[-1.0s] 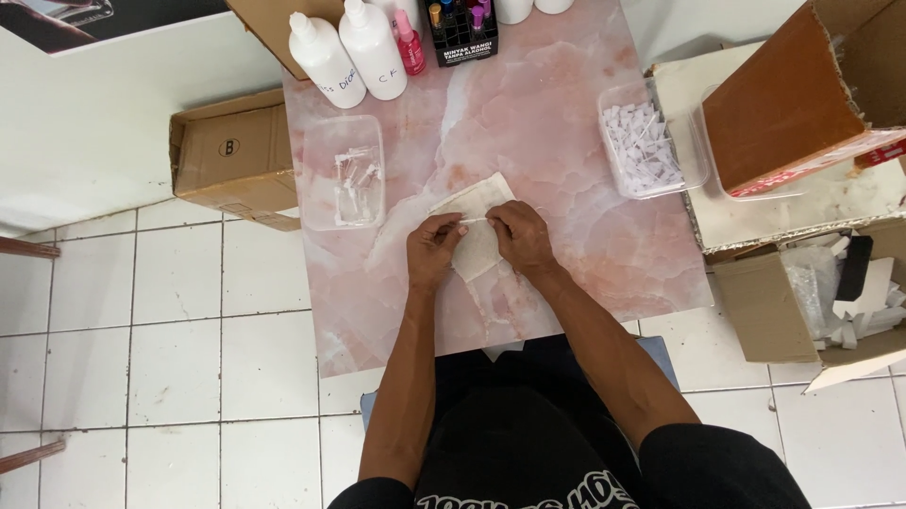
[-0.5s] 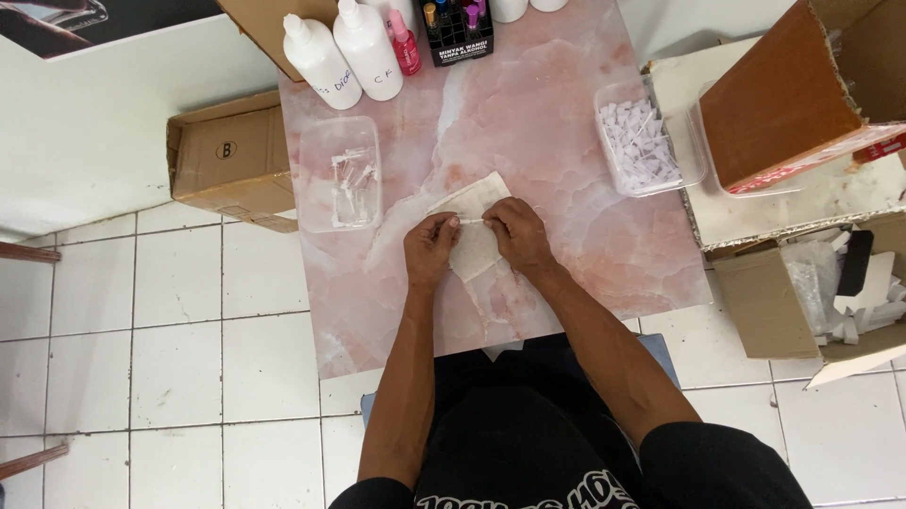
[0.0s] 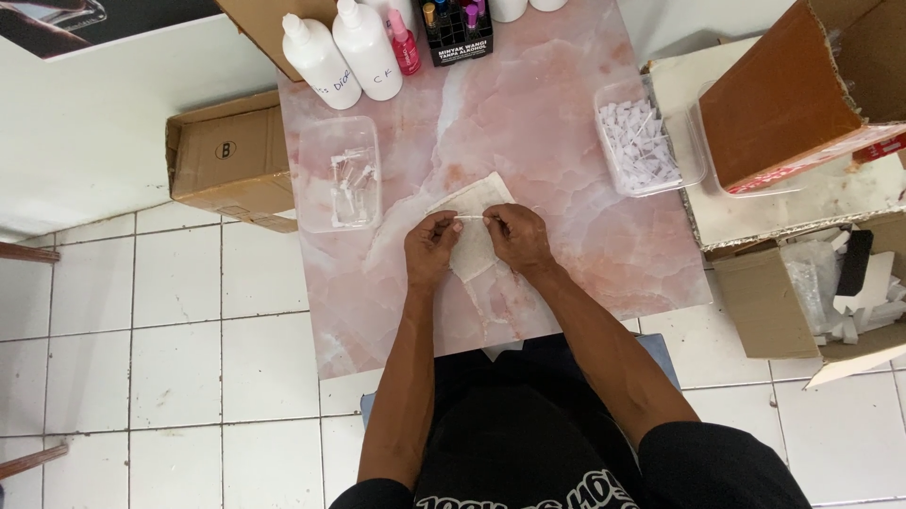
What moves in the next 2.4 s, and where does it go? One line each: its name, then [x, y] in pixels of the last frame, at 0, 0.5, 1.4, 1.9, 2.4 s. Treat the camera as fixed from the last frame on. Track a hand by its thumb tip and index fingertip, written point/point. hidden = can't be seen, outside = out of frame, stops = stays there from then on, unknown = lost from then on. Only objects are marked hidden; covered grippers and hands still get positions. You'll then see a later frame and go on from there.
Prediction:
small clear plastic bag with a white strip: [469, 219] [469, 226] [470, 217] [469, 222] [449, 226]
left hand: [459, 222]/[456, 213] [460, 225]/[460, 211] [452, 218]/[453, 214] [450, 220]/[453, 212] [441, 220]/[441, 210]
right hand: [487, 214]/[485, 216] [486, 218]/[482, 220] [490, 212]/[487, 214] [487, 214]/[484, 218] [502, 207]/[494, 198]

